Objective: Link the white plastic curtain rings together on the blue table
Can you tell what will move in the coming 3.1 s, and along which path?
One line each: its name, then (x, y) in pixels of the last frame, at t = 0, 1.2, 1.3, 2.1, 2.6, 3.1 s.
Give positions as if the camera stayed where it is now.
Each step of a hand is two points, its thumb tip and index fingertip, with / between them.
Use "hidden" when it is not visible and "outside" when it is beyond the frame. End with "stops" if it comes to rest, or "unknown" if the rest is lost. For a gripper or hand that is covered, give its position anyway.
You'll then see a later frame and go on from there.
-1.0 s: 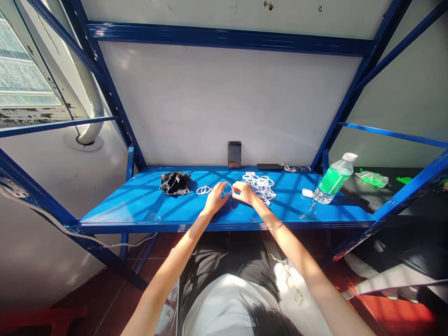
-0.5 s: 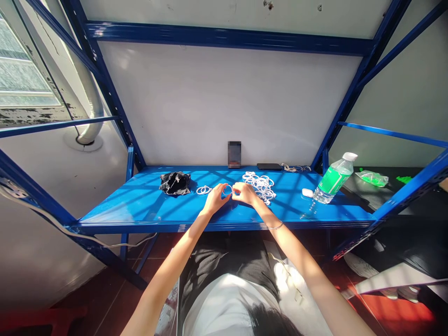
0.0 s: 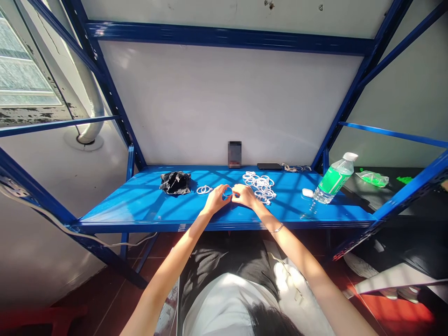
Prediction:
white plastic curtain ring: (228, 192) (235, 199) stops
left hand: (230, 196)/(231, 187) (238, 206)/(237, 197) (238, 205)/(237, 196) (239, 205)/(235, 199) stops
right hand: (236, 196)/(237, 198) (242, 202)/(240, 203) stops

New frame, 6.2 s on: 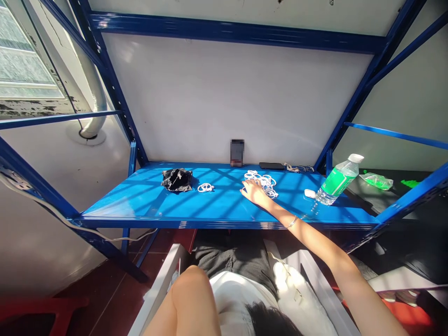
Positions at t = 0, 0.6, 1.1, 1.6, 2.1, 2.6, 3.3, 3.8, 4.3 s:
white plastic curtain ring: (245, 190) (239, 189) (236, 191) (235, 195) stops
right hand: (240, 190)/(240, 185) (237, 195)/(235, 186) (236, 195)/(233, 189) (239, 199)/(234, 193) (239, 198)/(235, 196) (238, 199)/(233, 195) (240, 197)/(239, 197) stops

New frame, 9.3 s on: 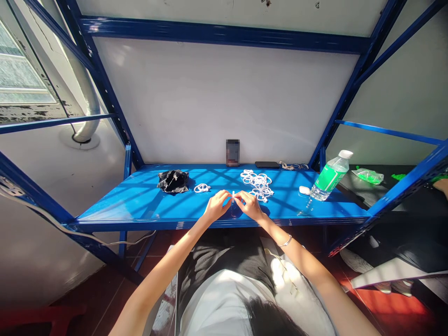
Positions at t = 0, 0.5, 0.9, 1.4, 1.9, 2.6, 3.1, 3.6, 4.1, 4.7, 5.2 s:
white plastic curtain ring: (233, 197) (234, 195) (234, 197) (233, 201) (233, 203) stops
left hand: (231, 199)/(232, 198) (234, 199)/(235, 200) (235, 199)/(233, 206) (233, 199)/(232, 205) (234, 202)/(233, 209) (235, 205)/(231, 212) stops
right hand: (235, 198)/(233, 200) (235, 198)/(235, 201) (234, 200)/(233, 199) (234, 200)/(235, 199) (234, 203)/(235, 201) (233, 206)/(234, 206) stops

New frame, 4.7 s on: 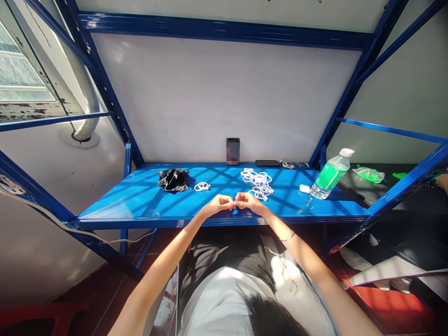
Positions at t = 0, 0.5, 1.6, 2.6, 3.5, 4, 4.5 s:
white plastic curtain ring: (234, 203) (234, 205) (234, 203) (236, 192) stops
left hand: (234, 205)/(233, 210) (235, 206)/(232, 211) (236, 206)/(232, 210) (234, 198)/(232, 196) (230, 194)/(231, 192) stops
right hand: (235, 205)/(237, 204) (234, 206)/(238, 205) (234, 205)/(239, 205) (235, 196)/(236, 198) (235, 196)/(233, 183) (235, 197)/(234, 189) (235, 198)/(234, 188)

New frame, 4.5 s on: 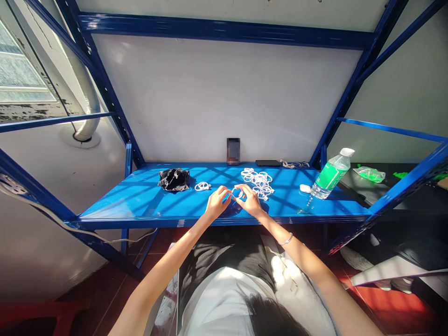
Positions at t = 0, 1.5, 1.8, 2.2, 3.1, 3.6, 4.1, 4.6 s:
right hand: (236, 198)/(234, 188) (234, 197)/(232, 190) (237, 194)/(234, 190) (237, 194)/(234, 191) (237, 195)/(236, 198) (236, 195)/(235, 196) stops

